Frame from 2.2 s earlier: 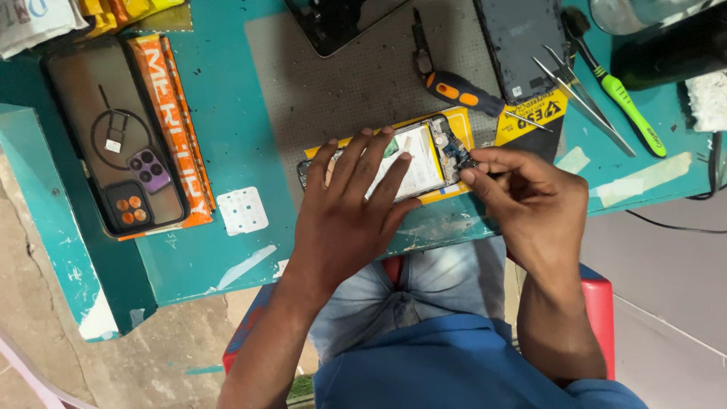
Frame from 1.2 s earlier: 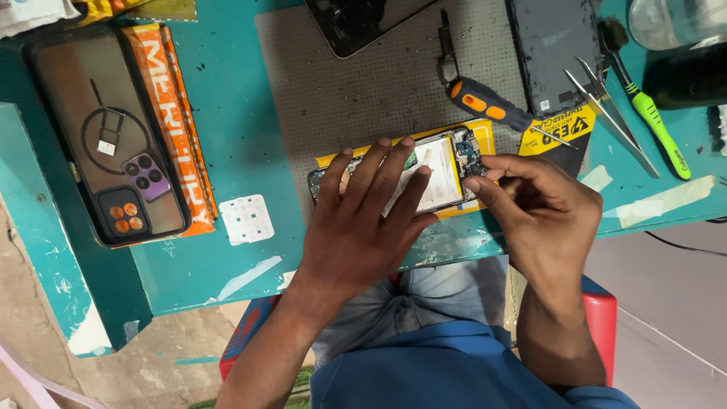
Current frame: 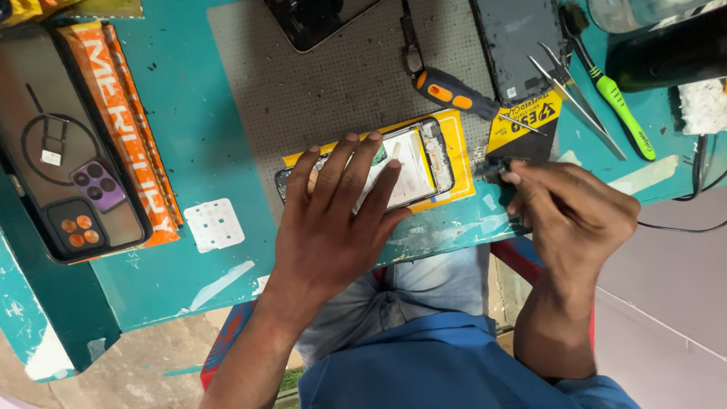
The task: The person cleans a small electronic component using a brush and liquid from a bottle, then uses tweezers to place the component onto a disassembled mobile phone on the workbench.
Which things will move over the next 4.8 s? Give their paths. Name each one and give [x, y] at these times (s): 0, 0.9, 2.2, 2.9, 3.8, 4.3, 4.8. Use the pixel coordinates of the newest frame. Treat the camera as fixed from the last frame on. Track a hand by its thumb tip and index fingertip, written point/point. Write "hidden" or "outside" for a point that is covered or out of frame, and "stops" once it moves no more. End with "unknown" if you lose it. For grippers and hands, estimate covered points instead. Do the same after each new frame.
small blue circuit board: [491, 168] [476, 157] [446, 148] [435, 146] [436, 150] [467, 201] [462, 294]
left hand: [408, 212]/[390, 166] [408, 214]/[389, 166] [409, 215]/[387, 167] [409, 216]/[386, 166] [410, 217]/[388, 169] [414, 237]/[400, 196] [443, 295]/[433, 280]
right hand: [521, 168]/[524, 160] [490, 171]/[508, 156] [462, 142]/[471, 124] [455, 140]/[462, 127] [444, 172]/[448, 132] [484, 206]/[493, 173] [473, 279]/[484, 249]

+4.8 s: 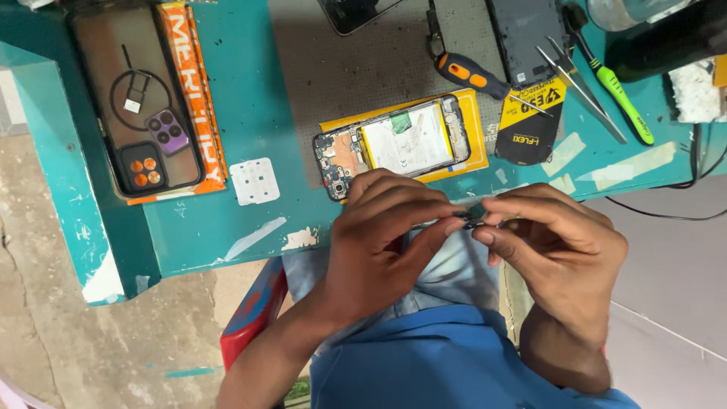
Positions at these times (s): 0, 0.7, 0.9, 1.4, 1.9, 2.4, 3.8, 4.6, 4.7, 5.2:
small blue circuit board: [474, 217] [474, 236] [476, 213] [467, 122] [471, 126] [472, 118] stops
green and black toothbrush: [608, 78] [608, 78] [608, 78] [608, 78] [608, 78] [579, 86] [539, 133] [542, 133] [550, 131] [536, 132]
opened phone with exposed white battery: [392, 148] [392, 148] [392, 148] [392, 148] [392, 148] [392, 148] [371, 143] stops
left hand: [456, 228]/[448, 212] [464, 234]/[456, 228] [467, 207]/[468, 199] [409, 110]/[439, 85] [411, 107]/[422, 88] [419, 152]/[415, 89] [402, 164]/[412, 92] [399, 173]/[411, 95] stops
right hand: [481, 228]/[492, 197] [484, 261]/[480, 212] [487, 231]/[489, 188] [481, 137]/[487, 123] [481, 139]/[490, 128] [557, 86]/[577, 58] [492, 110]/[463, 98] [509, 128]/[474, 98] [504, 112]/[473, 93] [493, 115]/[468, 99]

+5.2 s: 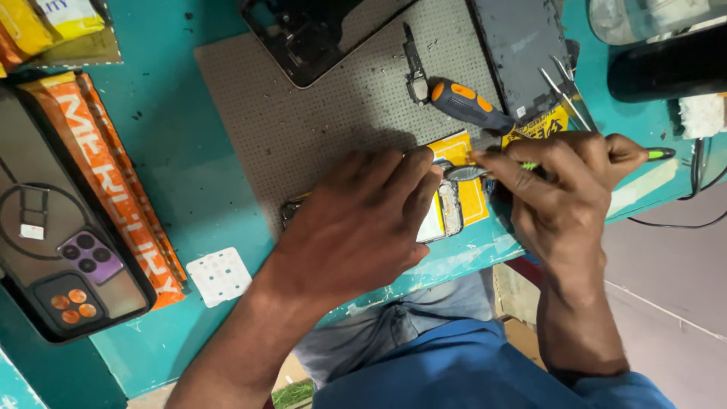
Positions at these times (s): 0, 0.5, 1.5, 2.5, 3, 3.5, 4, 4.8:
green and black toothbrush: [554, 164] [571, 164] [546, 178] [520, 269] [509, 259] [540, 257] [541, 202] [536, 184]
opened phone with exposed white battery: [374, 211] [372, 211] [372, 215] [378, 218] [381, 215] [382, 215] [386, 221] [388, 229]
left hand: [417, 256]/[425, 173] [416, 253]/[426, 172] [414, 253]/[431, 168] [429, 266]/[482, 178] [431, 271]/[474, 171] [433, 273]/[478, 181] [427, 282]/[474, 188] [430, 289]/[475, 193]
right hand: [513, 167]/[486, 157] [534, 173]/[492, 153] [519, 189]/[485, 173] [503, 236]/[521, 206] [499, 234]/[512, 200] [529, 236]/[536, 201] [517, 207]/[517, 184] [535, 200]/[530, 179]

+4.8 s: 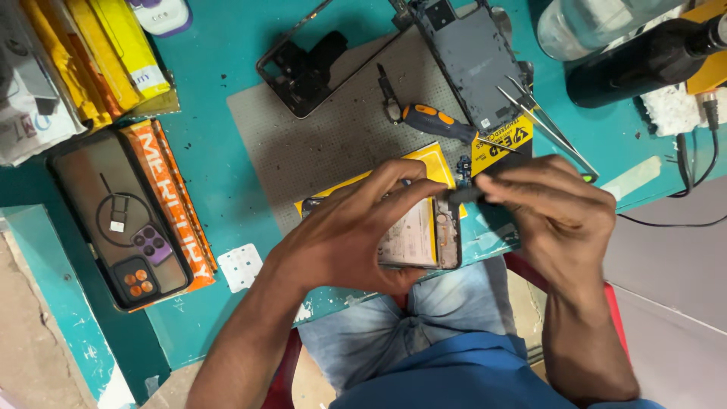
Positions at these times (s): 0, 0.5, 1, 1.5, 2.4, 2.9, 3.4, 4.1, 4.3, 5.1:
green and black toothbrush: [518, 187] [534, 221] [538, 216] [543, 243] [519, 285] [517, 289] [507, 291] [584, 207] [559, 184] [568, 184]
left hand: [409, 275]/[437, 187] [418, 279]/[442, 185] [420, 285]/[445, 186] [424, 282]/[445, 184] [427, 264]/[444, 182] [421, 260]/[436, 172] [422, 256]/[435, 168] [424, 255]/[440, 178] [425, 256]/[440, 181] [409, 245]/[431, 179]
right hand: [504, 196]/[489, 175] [501, 219]/[493, 199] [506, 214]/[494, 193] [489, 225]/[492, 208] [497, 243]/[500, 229] [506, 260]/[507, 234] [500, 256]/[497, 230] [541, 201]/[521, 189] [529, 200]/[493, 189] [515, 200]/[483, 192]

